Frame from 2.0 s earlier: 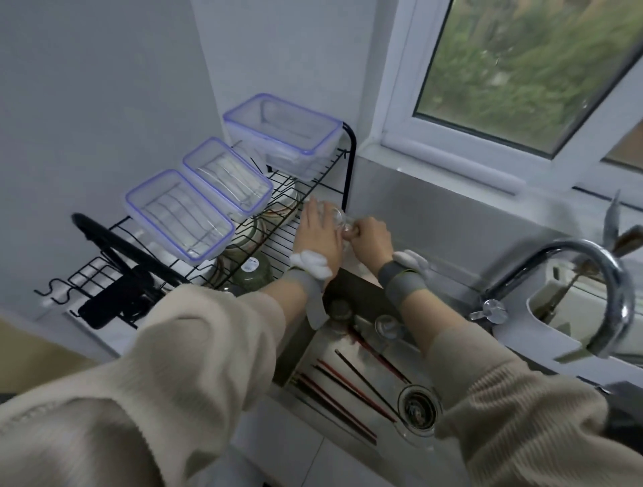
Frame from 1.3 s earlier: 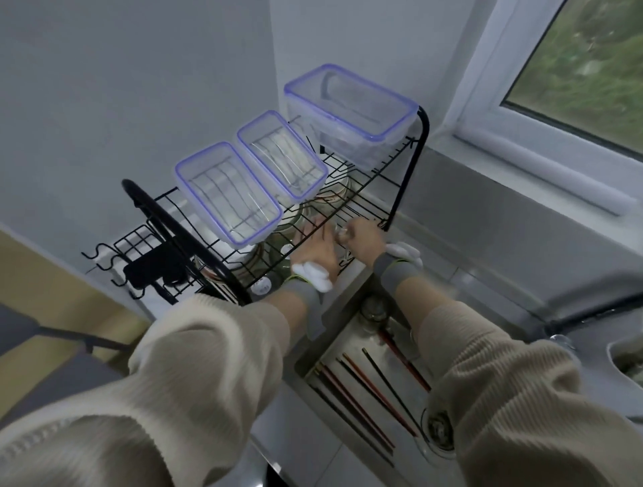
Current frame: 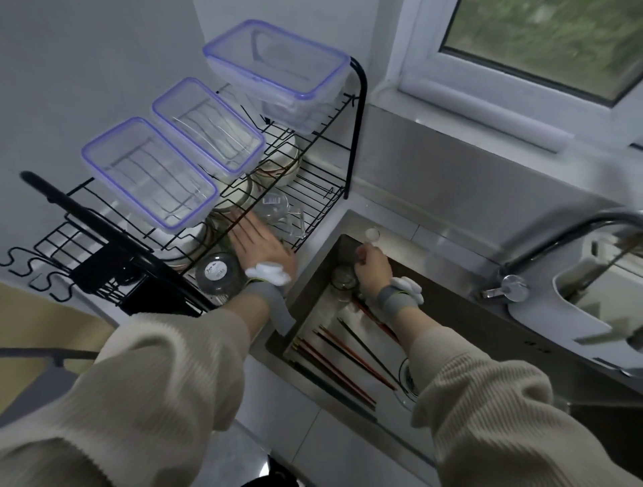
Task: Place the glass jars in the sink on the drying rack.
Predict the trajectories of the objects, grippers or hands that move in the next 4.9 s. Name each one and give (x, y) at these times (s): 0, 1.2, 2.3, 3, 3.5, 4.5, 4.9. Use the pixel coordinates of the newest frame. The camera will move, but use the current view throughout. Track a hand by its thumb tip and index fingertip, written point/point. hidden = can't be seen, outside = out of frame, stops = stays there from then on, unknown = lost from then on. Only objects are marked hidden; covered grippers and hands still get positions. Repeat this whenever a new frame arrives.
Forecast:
clear glass mug: hidden (399, 299) (378, 226) (323, 170) (300, 182) (304, 190) (304, 190)
left hand: (279, 240)/(242, 216) (386, 315)/(377, 285) (377, 241)/(363, 199) (288, 211)/(262, 195) (290, 208)/(260, 186) (294, 227)/(267, 198) (343, 279)/(354, 254)
right hand: (361, 264)/(356, 254) (409, 316)/(419, 303) (398, 240)/(394, 239) (359, 181)/(351, 169) (325, 185)/(321, 178) (334, 195)/(329, 171) (367, 279)/(366, 269)

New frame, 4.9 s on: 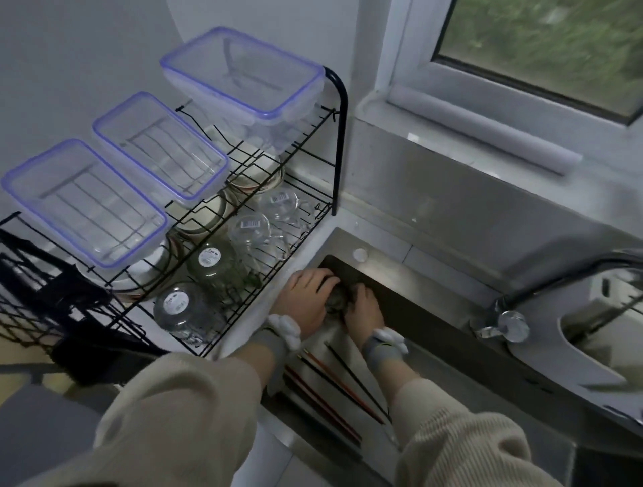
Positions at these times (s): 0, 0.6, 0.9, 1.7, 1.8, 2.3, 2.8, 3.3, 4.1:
smoky gray glass mug: (338, 299) (333, 302) (333, 299) (341, 250) (345, 232) (332, 186) (308, 179) (309, 177) (303, 190)
left hand: (322, 307)/(335, 279) (328, 321)/(322, 295) (334, 294)/(317, 286) (347, 289)/(352, 244) (349, 277)/(352, 232) (328, 210)/(317, 158) (318, 216)/(301, 173) (314, 204)/(299, 162) (296, 215)/(273, 185)
right hand: (353, 303)/(353, 292) (339, 316)/(346, 310) (345, 313)/(345, 311) (364, 275)/(361, 267) (366, 261)/(364, 254) (343, 187)/(339, 178) (330, 198)/(325, 191) (326, 197)/(322, 191) (320, 194)/(314, 188)

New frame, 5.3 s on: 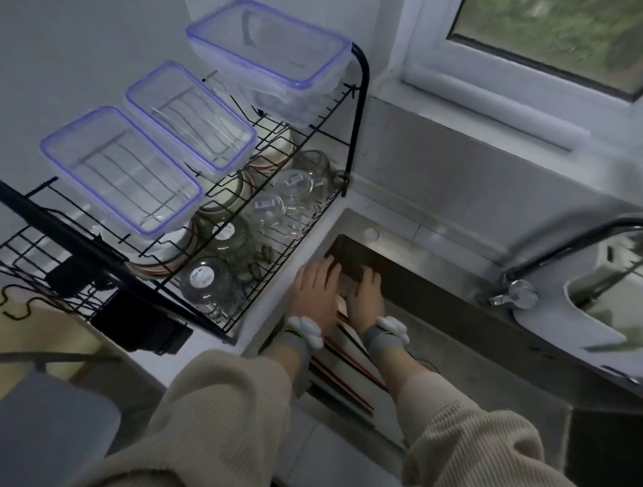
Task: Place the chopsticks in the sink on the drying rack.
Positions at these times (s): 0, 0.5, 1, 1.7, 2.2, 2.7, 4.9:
bunch of red and black chopsticks: (342, 367) (342, 367) (353, 352) (331, 376) (334, 384) (337, 393) (352, 297)
left hand: (333, 291)/(336, 259) (336, 347)/(336, 329) (370, 336)/(387, 312) (340, 388)/(341, 367) unknown
right hand: (355, 285)/(360, 265) (400, 363)/(395, 353) (395, 364)/(401, 344) (391, 376)/(398, 357) (383, 380)/(385, 371) (396, 378)/(396, 372) (352, 282)/(357, 286)

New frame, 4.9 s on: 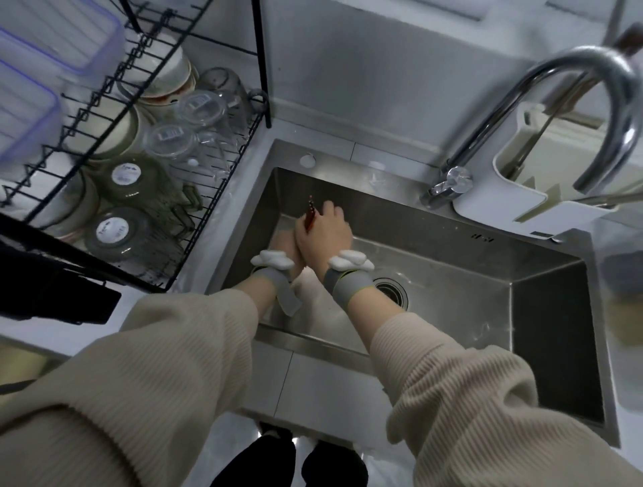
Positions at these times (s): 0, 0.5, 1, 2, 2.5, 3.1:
bunch of red and black chopsticks: (307, 233) (295, 181) (272, 151) outside outside outside
right hand: (302, 213)/(310, 219) (287, 157)/(291, 177) (237, 70)/(253, 96) unknown

